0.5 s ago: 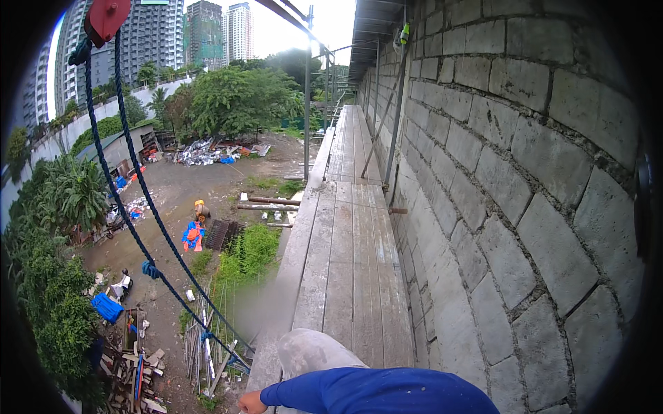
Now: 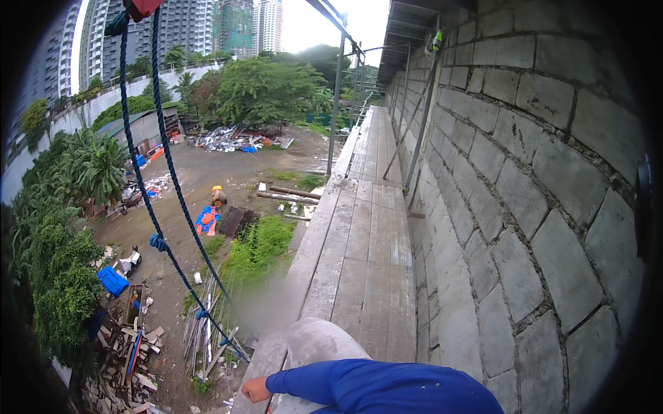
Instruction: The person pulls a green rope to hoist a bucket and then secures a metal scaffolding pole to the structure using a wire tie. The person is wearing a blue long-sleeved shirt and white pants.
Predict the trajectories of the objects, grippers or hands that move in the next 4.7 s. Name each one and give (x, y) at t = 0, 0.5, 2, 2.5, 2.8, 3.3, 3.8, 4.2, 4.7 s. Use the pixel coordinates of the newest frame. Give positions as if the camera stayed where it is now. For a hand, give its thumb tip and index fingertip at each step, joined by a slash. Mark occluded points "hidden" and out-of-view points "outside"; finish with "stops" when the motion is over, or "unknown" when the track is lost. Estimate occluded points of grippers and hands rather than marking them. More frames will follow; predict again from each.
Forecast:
right hand: (253, 400)/(250, 398) (249, 399)/(246, 394) (242, 396)/(239, 396) (242, 397)/(240, 396) (240, 398)/(238, 398) (236, 403)/(234, 403) stops

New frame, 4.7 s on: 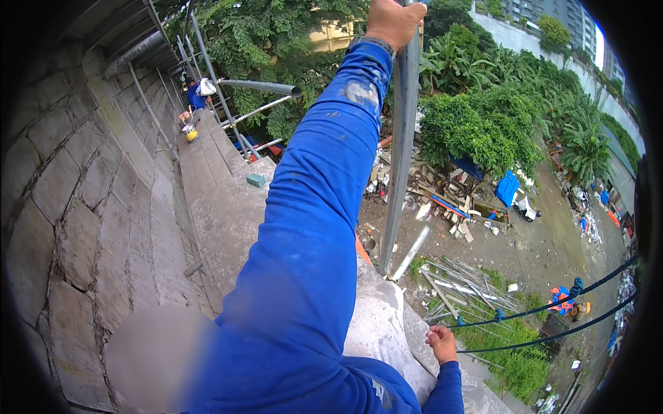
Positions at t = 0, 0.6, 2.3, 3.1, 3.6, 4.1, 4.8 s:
blue-green knotted rope: (530, 312) (530, 312) (530, 312) (615, 241) hidden hidden (597, 251)
left hand: (422, 4)/outside (420, 3)/outside (327, 12)/(325, 18) (345, 28)/(336, 24) stops
right hand: (431, 333)/(431, 330) (431, 333)/(432, 330) (398, 398)/(397, 398) (626, 249)/(634, 256) unknown

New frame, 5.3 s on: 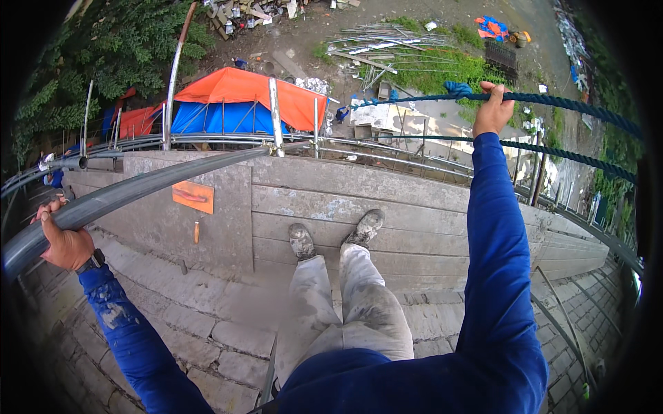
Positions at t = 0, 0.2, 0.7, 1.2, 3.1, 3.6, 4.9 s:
left hand: (45, 211)/(45, 209) (45, 211)/(44, 208) (44, 211)/(43, 210) (45, 213)/(41, 214) (283, 333)/(298, 335) (141, 224)/(130, 209) (18, 217)/(15, 214)
right hand: (500, 84)/(493, 85) (506, 88)/(498, 88) (465, 113)/(473, 108) (391, 264)/(392, 263) (366, 317)/(369, 299) (357, 315)/(362, 299) (338, 308)/(344, 299)

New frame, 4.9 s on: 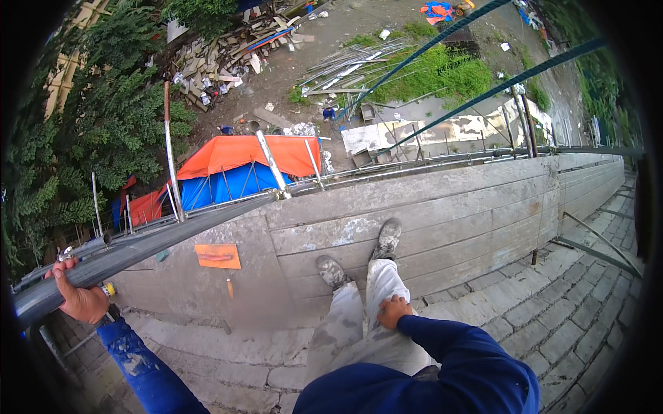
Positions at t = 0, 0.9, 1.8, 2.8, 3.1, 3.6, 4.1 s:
blue-green knotted rope: (487, 94) (487, 94) hidden (472, 68) (484, 87) (487, 60) (494, 62)
right hand: (380, 316)/(384, 307) (387, 313)/(389, 306) (391, 310)/(394, 303) (498, 27)/(519, 32) (489, 60)/(517, 64) (516, 1)/(544, 11) (515, 12)/(543, 20)

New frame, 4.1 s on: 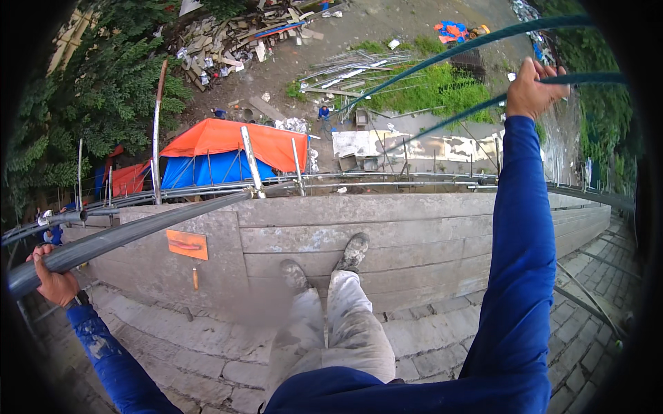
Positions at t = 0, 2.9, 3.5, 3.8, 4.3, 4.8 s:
blue-green knotted rope: (492, 101) hidden (469, 146) (464, 131) (463, 129) (466, 117)
cement-stained bucket: (348, 162) hidden (358, 168) (358, 169) (366, 161) (372, 146)

